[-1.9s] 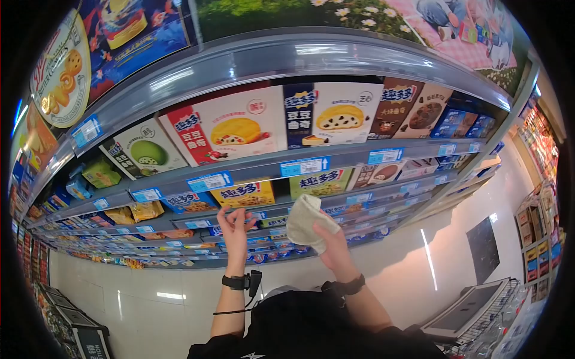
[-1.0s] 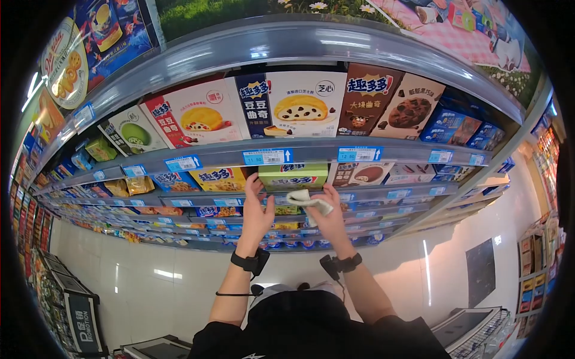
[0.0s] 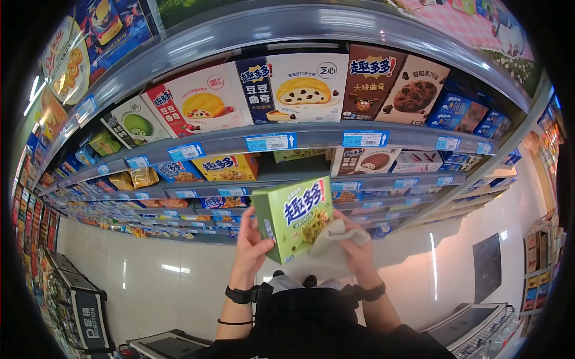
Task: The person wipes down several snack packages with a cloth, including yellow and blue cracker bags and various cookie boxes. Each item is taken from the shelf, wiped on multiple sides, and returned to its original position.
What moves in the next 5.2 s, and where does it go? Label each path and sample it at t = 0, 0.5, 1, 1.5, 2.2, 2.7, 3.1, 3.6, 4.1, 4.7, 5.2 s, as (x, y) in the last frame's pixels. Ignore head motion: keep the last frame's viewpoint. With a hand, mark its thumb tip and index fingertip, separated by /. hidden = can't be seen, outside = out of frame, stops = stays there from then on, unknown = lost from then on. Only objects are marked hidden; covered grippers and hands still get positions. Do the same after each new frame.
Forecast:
white cleaning cloth: (337, 241) (359, 224) (299, 241) (299, 245) (318, 227) (314, 232) (285, 288) (292, 280) (286, 266) (337, 224) (304, 235)
green Chips Ahoy cookie box: (295, 218) (285, 227) (276, 234) (282, 243) (290, 248) (292, 247) (298, 248) (299, 248) (300, 241) (289, 227) (282, 254)
right hand: (336, 242)/(337, 231) (360, 236)/(370, 219) (310, 268)/(290, 257) (314, 268)/(293, 257) (323, 250)/(311, 233) (326, 253)/(310, 238) (305, 300)/(281, 299) (316, 294)/(284, 294) (301, 282)/(282, 274) (336, 239)/(334, 227) (316, 261)/(305, 243)

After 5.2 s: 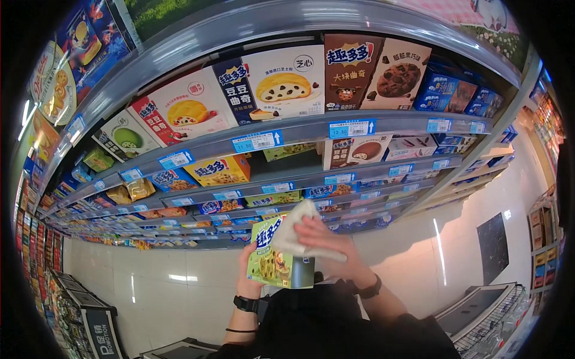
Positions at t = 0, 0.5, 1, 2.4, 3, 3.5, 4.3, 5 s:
white cleaning cloth: (296, 231) (286, 240) (285, 247) (266, 277) (347, 208) (340, 220) (287, 246) (287, 248)
green Chips Ahoy cookie box: (280, 252) (271, 262) (265, 240) (279, 233) (301, 239) (301, 242) (311, 230) (293, 253)
left hand: (252, 243)/(268, 235) (242, 249)/(262, 241) (236, 240)/(257, 232) (248, 249)/(270, 242) (283, 277)/(269, 238) (287, 266)/(274, 238) (284, 265)/(272, 239) (261, 241)/(278, 235)
right hand: (312, 257)/(298, 239) (307, 267)/(288, 249) (303, 272)/(285, 257) (281, 297)/(261, 288) (345, 223)/(348, 206) (345, 233)/(343, 216) (304, 264)/(286, 252) (296, 273)/(276, 257)

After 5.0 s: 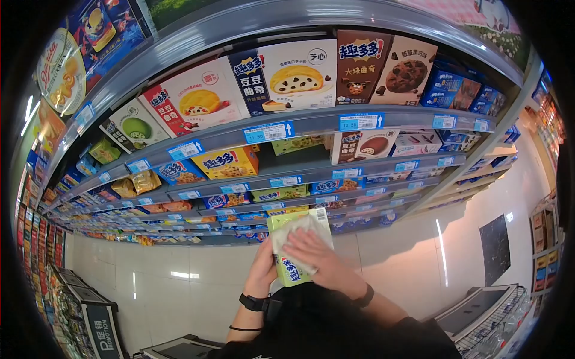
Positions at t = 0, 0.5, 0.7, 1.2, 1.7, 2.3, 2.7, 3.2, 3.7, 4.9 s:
white cleaning cloth: (296, 240) (310, 222) (283, 250) (276, 260) (312, 235) (298, 223) (302, 232) (340, 226) (342, 197) (307, 179)
green Chips Ahoy cookie box: (301, 246) (292, 251) (290, 240) (293, 242) (275, 236) (280, 250) (280, 238) (299, 218) (293, 204) (293, 154)
left hand: (270, 233)/(286, 228) (259, 232)/(283, 227) (256, 230)/(280, 226) (253, 228)/(280, 225) (238, 243)/(255, 230) (254, 235)/(270, 226) (246, 228)/(273, 220) (282, 245)/(255, 214) (279, 228)/(263, 205) (270, 176)/(258, 158)
right hand: (305, 264)/(286, 248) (320, 249)/(298, 229) (302, 268)/(277, 257) (299, 274)/(272, 264) (318, 255)/(311, 238) (315, 244)/(302, 226) (307, 260)/(304, 233) (348, 211)/(343, 200) (344, 210)/(343, 195) (314, 176)/(310, 170)

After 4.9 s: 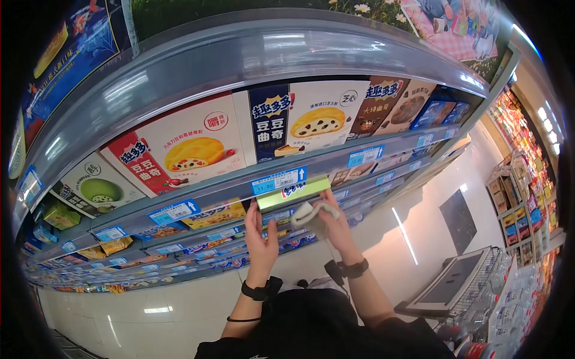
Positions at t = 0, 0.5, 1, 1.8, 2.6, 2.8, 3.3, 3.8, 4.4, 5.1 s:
white cleaning cloth: (312, 216) (313, 209) (376, 195) (387, 190) (400, 205) (399, 207) (378, 236) (382, 212) (379, 226) (388, 204)
white and brown cookie box: (352, 173) (352, 173) (352, 173) (353, 174) (376, 212) (369, 220) (357, 210) (360, 219) (365, 207) (364, 210)
left hand: (274, 222)/(256, 203) (275, 218)/(255, 201) (338, 208)/(331, 193) (347, 203)/(331, 189) (378, 239)/(359, 213) (365, 239)/(361, 221) (337, 241)/(349, 222) (346, 234)/(356, 219) (353, 227)/(357, 215) (342, 227)/(362, 207)
right hand: (320, 212)/(313, 206) (321, 210)/(314, 202) (381, 197)/(376, 188) (390, 193)/(386, 185) (402, 203)/(400, 192) (402, 206)/(398, 197) (387, 247)/(383, 235) (388, 232)/(386, 210) (391, 238)/(385, 224) (396, 229)/(387, 215)

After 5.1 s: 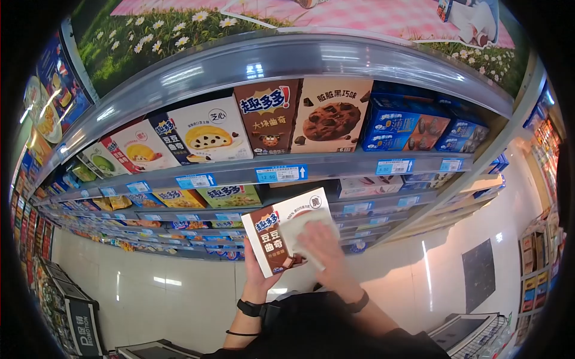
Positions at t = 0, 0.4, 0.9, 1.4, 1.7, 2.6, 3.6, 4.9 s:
white cleaning cloth: (305, 233) (275, 260) (269, 268) (342, 221) (301, 245) (319, 241) (302, 268) (253, 275)
white and brown cookie box: (290, 232) (287, 221) (284, 220) (289, 231) (270, 238) (276, 248) (262, 245) (277, 245)
left hand: (245, 238)/(278, 227) (238, 240)/(266, 226) (238, 239)/(262, 225) (262, 245)/(266, 234) (246, 240)/(260, 233) (255, 246)/(255, 237) (250, 246)/(254, 236) (230, 256)/(261, 241)
right hand: (311, 264)/(294, 244) (292, 284)/(269, 271) (287, 290)/(264, 277) (339, 236)/(333, 224) (311, 265)/(307, 249) (323, 260)/(320, 242) (298, 283)/(304, 264) (271, 291)/(255, 275)

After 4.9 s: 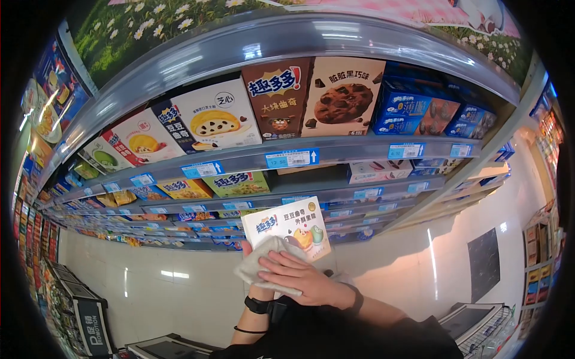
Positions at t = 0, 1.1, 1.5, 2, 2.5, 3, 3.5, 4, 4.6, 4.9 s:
white cleaning cloth: (265, 265) (306, 224) (315, 219) (331, 208) (345, 209) (320, 214) (316, 216) (346, 255) (294, 252) (321, 225)
white and brown cookie box: (287, 233) (283, 229) (272, 225) (285, 243) (287, 234) (296, 240) (298, 244) (302, 230) (299, 239) (275, 235)
left hand: (240, 246)/(271, 230) (269, 258)/(272, 233) (247, 232)/(257, 221) (262, 243)/(259, 229) (276, 249)/(273, 237) (293, 254)/(290, 243) (294, 255)/(293, 245) (278, 238)/(261, 225) (259, 244)/(289, 234) (259, 250)/(272, 228)
right hand: (283, 281)/(267, 265) (307, 248)/(300, 226) (324, 233)/(322, 218) (336, 223)/(333, 211) (348, 225)/(344, 216) (332, 233)/(323, 219) (329, 229)/(325, 215) (348, 237)/(341, 226) (311, 263)/(301, 249) (325, 247)/(318, 230)

